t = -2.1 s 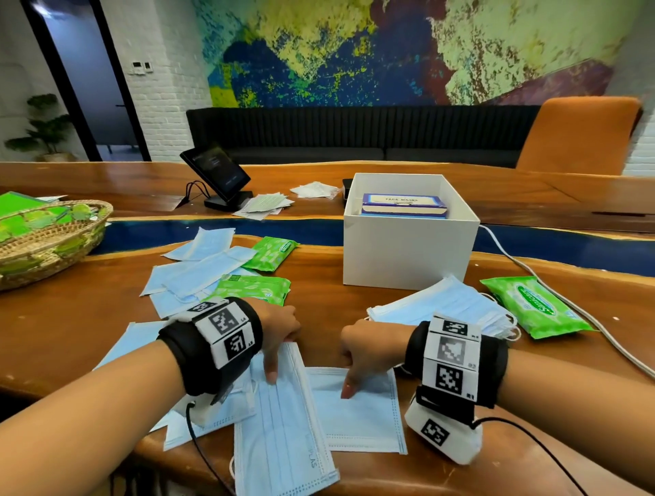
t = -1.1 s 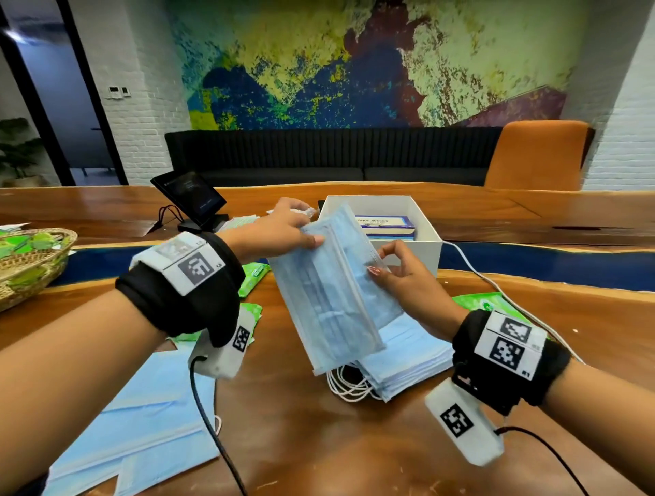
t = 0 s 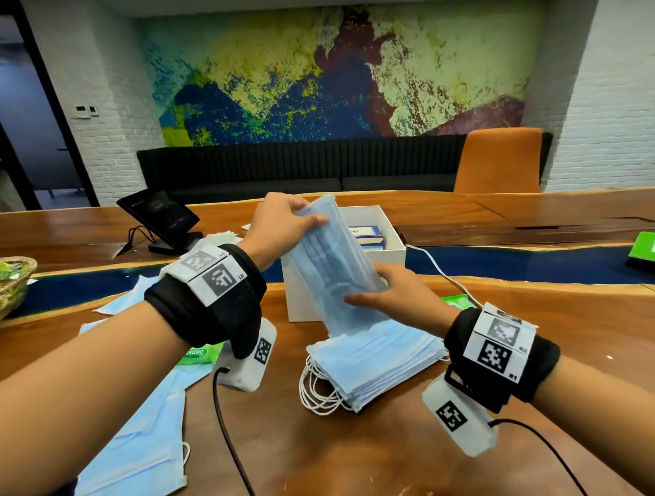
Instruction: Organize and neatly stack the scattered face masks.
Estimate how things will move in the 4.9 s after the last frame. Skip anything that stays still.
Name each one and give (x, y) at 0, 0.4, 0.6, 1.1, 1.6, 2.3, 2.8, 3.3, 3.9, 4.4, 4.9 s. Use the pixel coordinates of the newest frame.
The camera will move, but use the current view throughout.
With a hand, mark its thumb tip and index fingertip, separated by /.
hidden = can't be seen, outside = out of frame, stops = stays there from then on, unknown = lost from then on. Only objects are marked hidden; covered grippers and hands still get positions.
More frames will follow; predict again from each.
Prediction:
light blue face masks: (336, 268) (335, 266) (342, 282) (335, 273) (336, 258) (372, 251) (360, 239) (362, 239) (356, 242) (354, 258) (360, 271)
left hand: (327, 214)/(323, 220) (308, 231)/(307, 165) (331, 267)/(339, 225) (317, 251)/(307, 247) (302, 254)/(289, 261) (283, 238)/(274, 234) (319, 251)/(308, 244) (307, 233)/(296, 228) (310, 238)/(293, 240) (311, 262)/(306, 254) (321, 285)/(314, 272)
right hand: (343, 294)/(347, 281) (356, 277)/(356, 268) (357, 279)/(357, 278) (364, 254)/(370, 248) (378, 239)/(378, 236) (424, 225)/(422, 241) (413, 220)/(403, 229) (413, 226)/(406, 236) (405, 227)/(396, 234) (393, 234)/(385, 239) (405, 235)/(399, 246)

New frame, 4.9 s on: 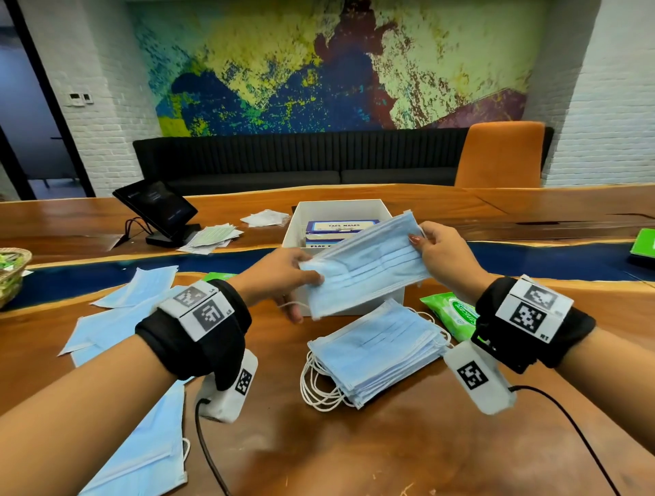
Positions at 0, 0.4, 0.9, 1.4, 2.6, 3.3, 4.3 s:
light blue face masks: (364, 266) (370, 266) (367, 285) (372, 335) (343, 360) stops
light blue face mask: (148, 445) (148, 445) (148, 445) (148, 445) (148, 445) (134, 450) (234, 340)
light blue face mask: hidden hidden hidden hidden (50, 484) outside (184, 364)
left hand: (325, 280)/(317, 267) (306, 269)/(304, 252) (329, 278)/(332, 280) (323, 333)/(324, 335) (138, 431)/(182, 368) (149, 447)/(189, 378) (224, 287)/(209, 296)
right hand: (410, 230)/(404, 241) (414, 227)/(411, 240) (404, 243)/(405, 256) (399, 298)/(405, 305) (255, 407)/(243, 375) (259, 454)/(232, 375) (243, 358)/(266, 319)

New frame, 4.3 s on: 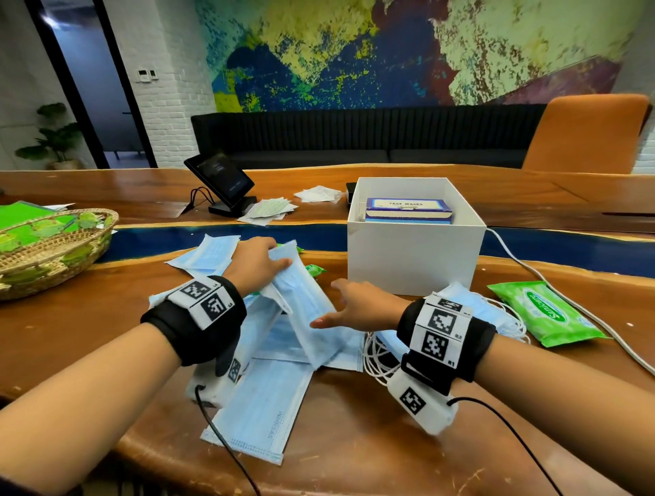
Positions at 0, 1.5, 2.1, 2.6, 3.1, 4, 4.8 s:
light blue face mask: (305, 305) (345, 252) (402, 251) (374, 273) (365, 268) (377, 266) (379, 267)
light blue face mask: (256, 322) (308, 281) (331, 264) (363, 268) (353, 263) (365, 265) (362, 267)
left hand: (291, 255)/(277, 262) (348, 251)/(336, 249) (332, 214)/(321, 217) (372, 209)/(362, 213) (364, 220)/(360, 209) (378, 230)/(374, 217) (380, 252)/(373, 231)
right hand: (310, 323)/(328, 290) (343, 257)/(339, 241) (407, 231)/(406, 213) (373, 244)/(362, 230) (387, 231)/(404, 221) (400, 236)/(393, 227) (437, 199)/(441, 173)

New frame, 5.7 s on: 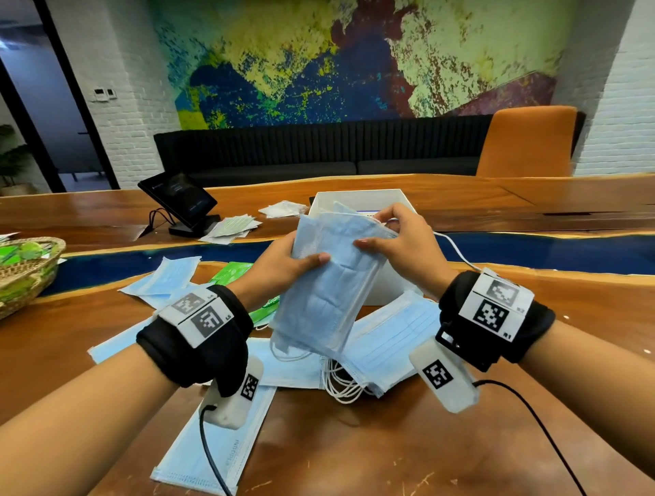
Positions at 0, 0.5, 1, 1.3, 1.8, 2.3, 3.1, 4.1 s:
light blue face mask: (327, 283) (333, 274) (329, 277) (326, 272) (337, 269) (380, 245) (382, 256) (350, 288)
light blue face mask: (312, 284) (298, 281) (304, 288) (306, 289) (314, 297) (285, 273) (277, 264) (312, 283)
left hand: (328, 246)/(327, 232) (301, 233)/(271, 201) (292, 229)/(308, 221) (314, 213)/(329, 239) (332, 233)/(327, 250) (272, 226)/(266, 256) (260, 223)/(256, 223) (335, 233)/(342, 214)
right hand: (356, 237)/(372, 224) (366, 223)/(370, 215) (362, 225)/(356, 224) (362, 223)/(355, 222) (372, 210)/(367, 224) (421, 197)/(415, 202) (393, 201)/(393, 176) (353, 229)/(350, 204)

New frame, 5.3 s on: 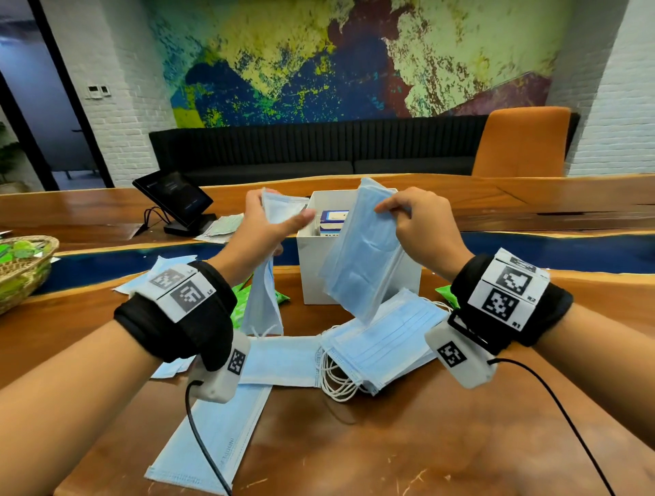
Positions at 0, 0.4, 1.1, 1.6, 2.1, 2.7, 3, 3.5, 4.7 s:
light blue face mask: (366, 251) (359, 254) (351, 267) (354, 277) (363, 263) (359, 255) (335, 289) (326, 285) (359, 225)
light blue face mask: (266, 268) (290, 272) (309, 268) (330, 269) (291, 299) (282, 311) (282, 304) (314, 282) (360, 229)
left hand: (309, 209)/(281, 190) (307, 215)/(315, 210) (309, 191)/(322, 210) (345, 233)/(345, 225) (314, 256)/(339, 221) (283, 256)/(299, 242) (278, 249)/(278, 225) (336, 270)/(351, 176) (323, 268)/(323, 248)
right hand: (398, 205)/(379, 206) (384, 205)/(369, 204) (341, 230)/(343, 219) (336, 234)/(338, 236) (364, 209)/(366, 214) (362, 214)/(362, 212) (339, 230)/(338, 233) (328, 205)/(331, 241) (382, 189)/(377, 187)

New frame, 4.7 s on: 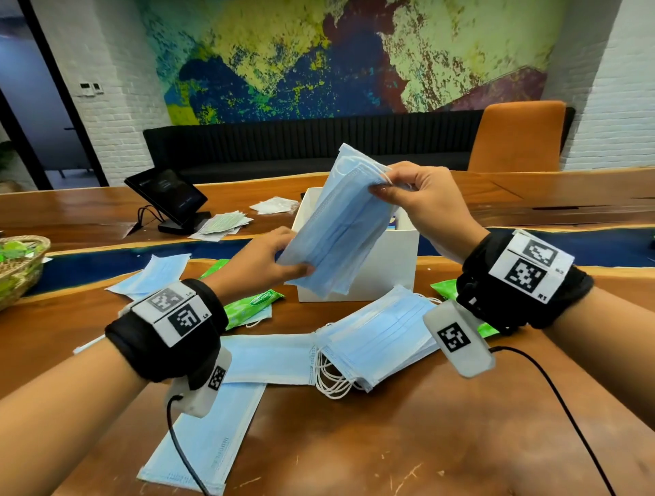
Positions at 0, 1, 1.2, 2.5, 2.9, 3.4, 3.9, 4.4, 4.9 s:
light blue face mask: (343, 221) (353, 270) (365, 313) (351, 348) stops
light blue face mask: (343, 225) (357, 276) (370, 319) (353, 351) stops
light blue face mask: (264, 358) (264, 358) (264, 358) (269, 361) (266, 316) (293, 198) (290, 199) (321, 235) (336, 229)
light blue face mask: (205, 430) (205, 430) (205, 430) (205, 430) (250, 384) (276, 259) (339, 254) (343, 240) (345, 226)
left hand: (315, 266)/(315, 245) (306, 302)/(310, 281) (309, 337)/(317, 336) (268, 365)/(261, 330) (272, 314)/(267, 300) (300, 196)/(289, 188) (280, 185)/(279, 182) (315, 211)/(316, 195) (325, 205)/(315, 173)
right hand: (373, 184)/(368, 183) (398, 238)/(392, 234) (403, 277)/(399, 262) (358, 360)/(337, 335) (350, 358)/(337, 335) (310, 261)/(321, 234) (345, 220)/(342, 237) (358, 222)/(357, 208) (352, 184)/(343, 197)

